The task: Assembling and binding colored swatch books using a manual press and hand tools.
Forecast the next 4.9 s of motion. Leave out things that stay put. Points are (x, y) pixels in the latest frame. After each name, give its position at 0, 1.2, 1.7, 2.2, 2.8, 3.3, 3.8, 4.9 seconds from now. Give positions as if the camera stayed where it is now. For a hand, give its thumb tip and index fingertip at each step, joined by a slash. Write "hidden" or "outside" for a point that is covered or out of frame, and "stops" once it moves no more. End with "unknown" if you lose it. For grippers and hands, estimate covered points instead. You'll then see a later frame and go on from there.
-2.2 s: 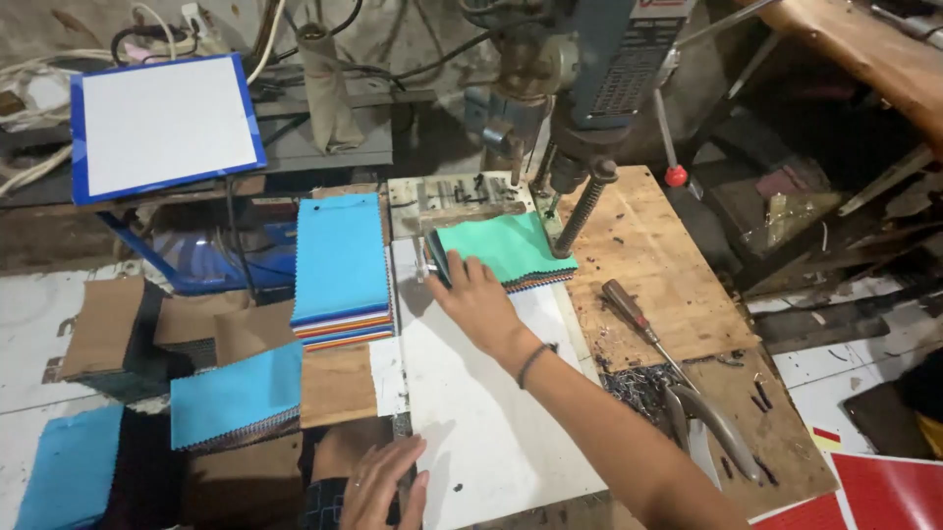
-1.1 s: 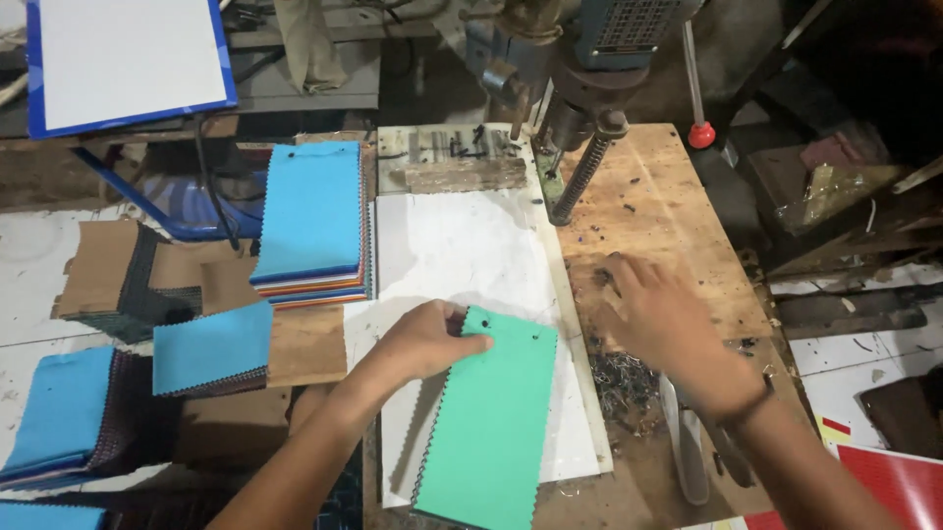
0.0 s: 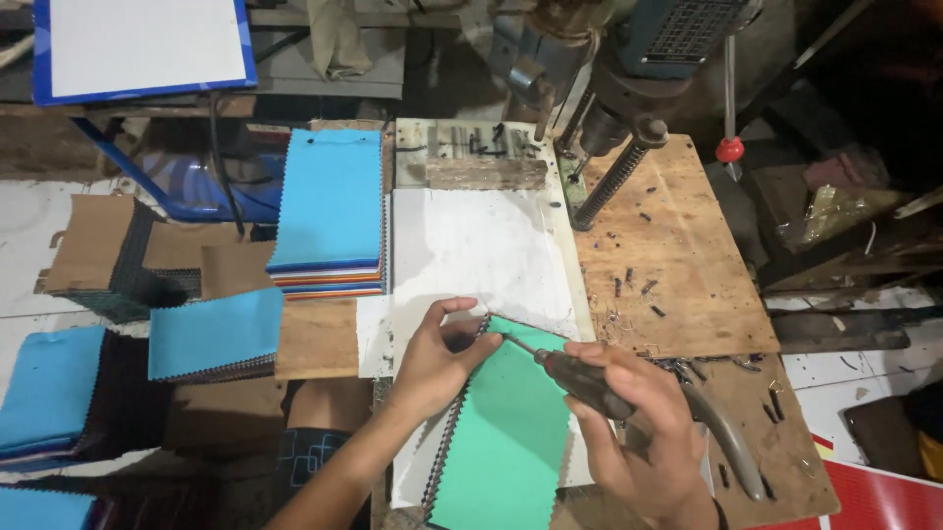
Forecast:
swatch book with green and blue faces: (501, 430) (502, 427) (502, 435) (504, 433) (529, 452) (502, 392) (507, 398) (525, 382)
brown-handled screwdriver: (578, 377) (625, 319) (635, 367) stops
left hand: (497, 338)/(475, 308) (492, 332)/(471, 316) (494, 341)/(471, 318) (493, 340)/(466, 323) (507, 488)/(495, 408) (484, 479)/(506, 447) (464, 454)/(462, 396) (464, 408)/(445, 373)
right hand: (580, 405)/(613, 372) (613, 330)/(613, 276) (499, 356)/(487, 321) (493, 345)/(495, 332) (553, 418)/(527, 377) (581, 353)/(564, 326) (569, 382)/(592, 339) (580, 391)/(580, 347)

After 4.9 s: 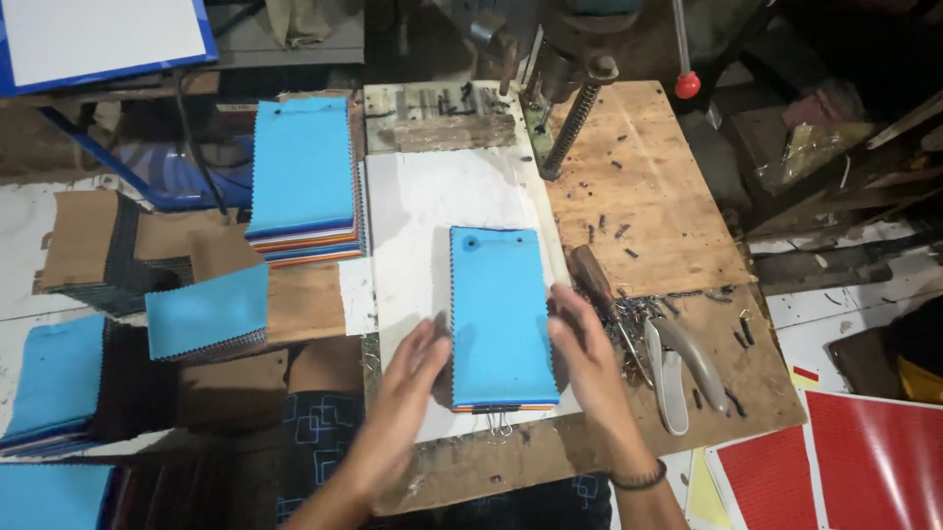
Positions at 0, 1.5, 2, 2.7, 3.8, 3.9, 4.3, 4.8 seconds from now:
swatch book with green and blue faces: (501, 318) (508, 323) (506, 322) (508, 324) (501, 330) (496, 332) (501, 344) (442, 299)
black binder clip: (498, 418) (498, 418) (498, 418) (519, 443) hidden hidden hidden hidden
left hand: (442, 342)/(428, 319) (499, 353)/(472, 345) (535, 323)/(513, 254) (556, 340)/(530, 270) (484, 331)/(458, 339) (476, 333)/(457, 333) (464, 338)/(469, 340) (398, 300)/(392, 261)
right hand: (551, 320)/(554, 285) (561, 334)/(556, 308) (570, 409)/(555, 448) (459, 339)/(456, 359) (517, 310)/(563, 306) (516, 315)/(534, 330) (528, 332)/(544, 336) (456, 280)/(499, 250)

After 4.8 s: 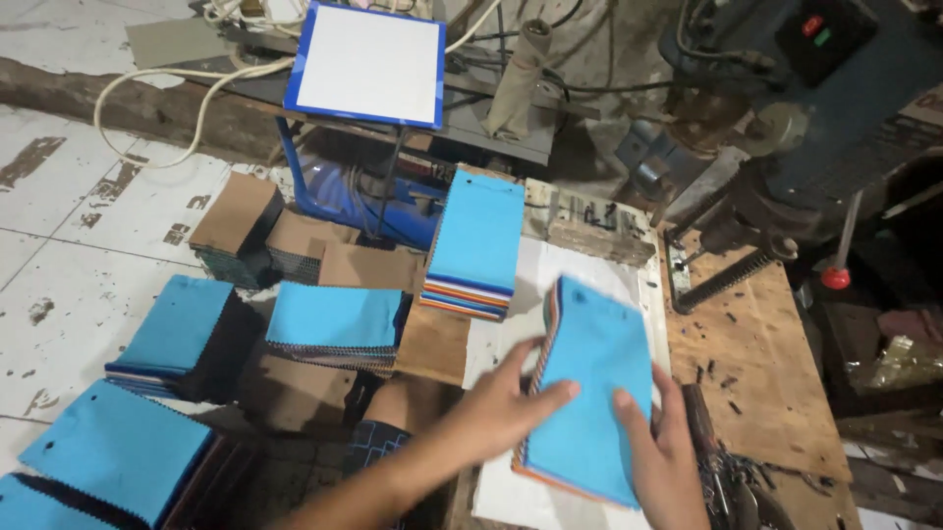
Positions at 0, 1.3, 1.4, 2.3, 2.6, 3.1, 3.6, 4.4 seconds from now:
swatch book with green and blue faces: (589, 392) (483, 207) stops
left hand: (574, 383)/(551, 341) (469, 210)/(437, 198) (463, 205)/(434, 199) (395, 239)/(446, 252) (400, 234)/(418, 229) (399, 307)/(389, 286) (437, 320)/(416, 270) (420, 220)/(429, 261)
right hand: (623, 383)/(648, 366) (509, 227)/(531, 212) (511, 232)/(535, 213) (570, 355)/(568, 334) (570, 358)/(567, 335) (566, 365)/(568, 340) (484, 332)/(515, 295) (510, 202)/(484, 242)

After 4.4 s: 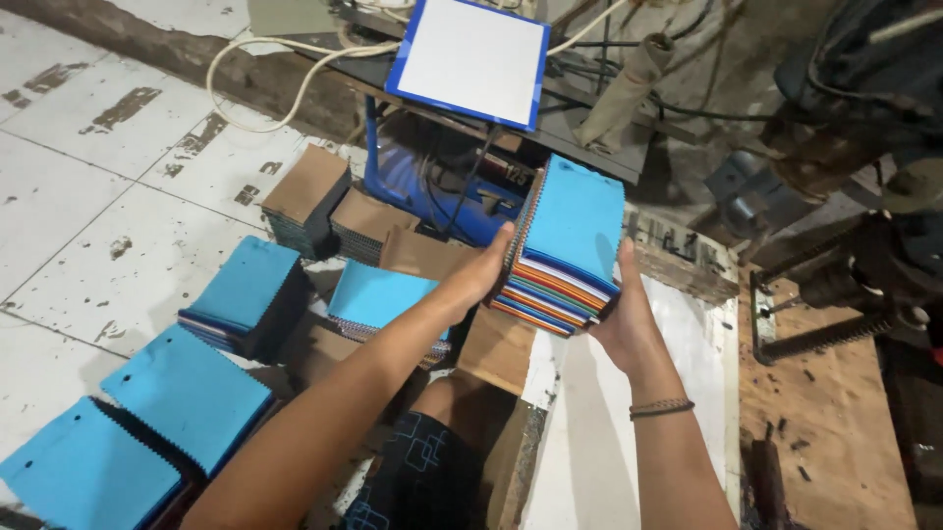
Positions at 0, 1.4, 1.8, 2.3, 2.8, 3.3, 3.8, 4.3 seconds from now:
tan-topped swatch bundle: hidden (408, 242) (408, 242) (416, 254) (416, 251) (411, 256) (396, 235) (366, 261)
left hand: (518, 223)/(510, 264) (397, 279)/(386, 256) (396, 296)/(382, 268) (400, 286)/(382, 260) (403, 286)/(385, 261) (397, 285)/(380, 263) (403, 287)/(385, 262) (332, 263)/(327, 211)
right hand: (630, 220)/(575, 254) (381, 257)/(380, 233) (374, 262)/(381, 271) (443, 260)/(460, 273) (439, 258)/(464, 276) (446, 257)/(464, 263) (423, 225)/(437, 225) (409, 234)/(421, 224)

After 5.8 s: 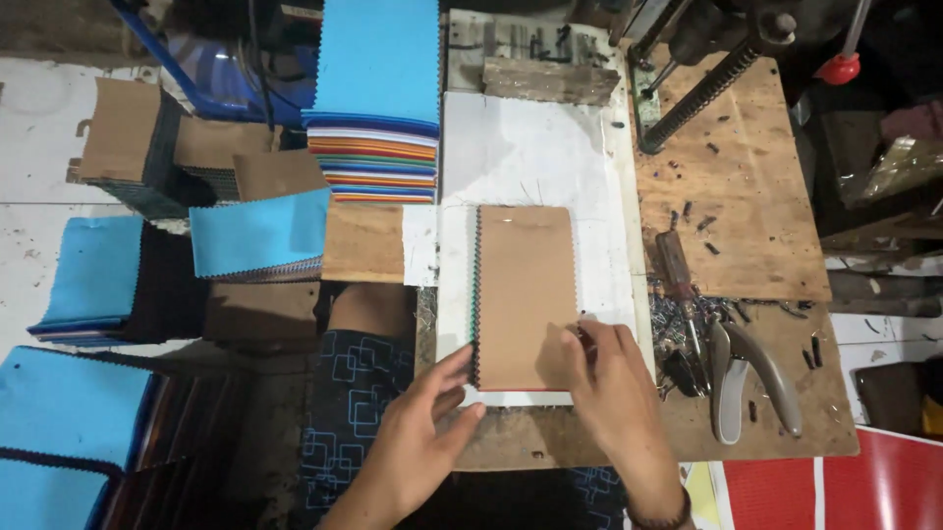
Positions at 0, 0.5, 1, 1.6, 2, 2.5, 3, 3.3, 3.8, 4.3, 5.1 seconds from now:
tan-topped swatch bundle: (525, 299) (512, 295) (515, 295) (524, 294) (542, 283) (543, 283) (538, 283) (536, 291) (536, 288) (547, 295) (547, 330)
grey plier-style staple remover: (744, 371) (744, 371) (744, 371) (744, 371) (744, 371) (744, 371) (744, 371) (744, 371) (744, 371) (750, 322) (521, 284)
left hand: (477, 408)/(464, 347) (467, 412)/(461, 349) (505, 411)/(507, 337) (505, 396)/(505, 338) (502, 393)/(509, 347) (492, 386)/(504, 345) (497, 383)/(508, 353) (500, 389)/(502, 362) (503, 391)/(505, 362) (502, 347)/(502, 323) (474, 278)/(468, 270)
right hand: (568, 333)/(582, 321) (533, 297)/(565, 276) (544, 302)/(569, 289) (540, 241)/(564, 241) (597, 275)/(605, 235) (586, 354)/(587, 337) (572, 381)/(571, 352) (571, 390)/(568, 361) (599, 387)/(587, 352) (753, 339)/(770, 309) (510, 295)/(501, 275)

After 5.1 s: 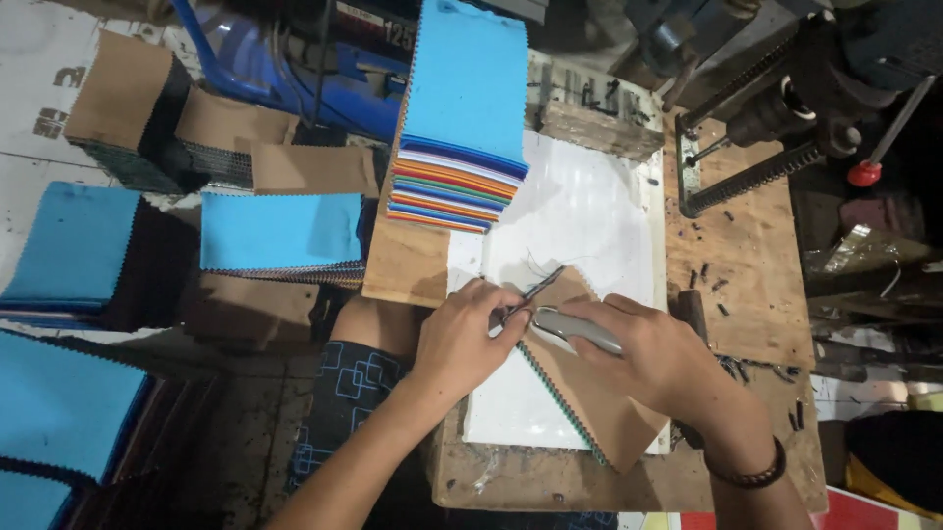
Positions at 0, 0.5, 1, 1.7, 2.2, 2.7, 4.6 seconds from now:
tan-topped swatch bundle: (592, 375) (588, 375) (594, 346) (599, 346) (593, 344) (593, 347) (578, 345)
grey plier-style staple remover: (581, 330) (570, 327) (565, 330) (574, 329) (563, 323) (569, 329) (740, 424)
left hand: (528, 316)/(516, 305) (530, 320)/(511, 311) (524, 315)/(523, 313) (524, 311)/(517, 317) (521, 312)/(514, 319) (522, 314)/(512, 317) (634, 106)/(613, 87)
right hand: (575, 341)/(561, 318) (571, 334)/(571, 327) (564, 352)/(567, 309) (567, 349)/(565, 303) (568, 349)/(561, 313) (584, 349)/(576, 316) (759, 409)/(753, 385)

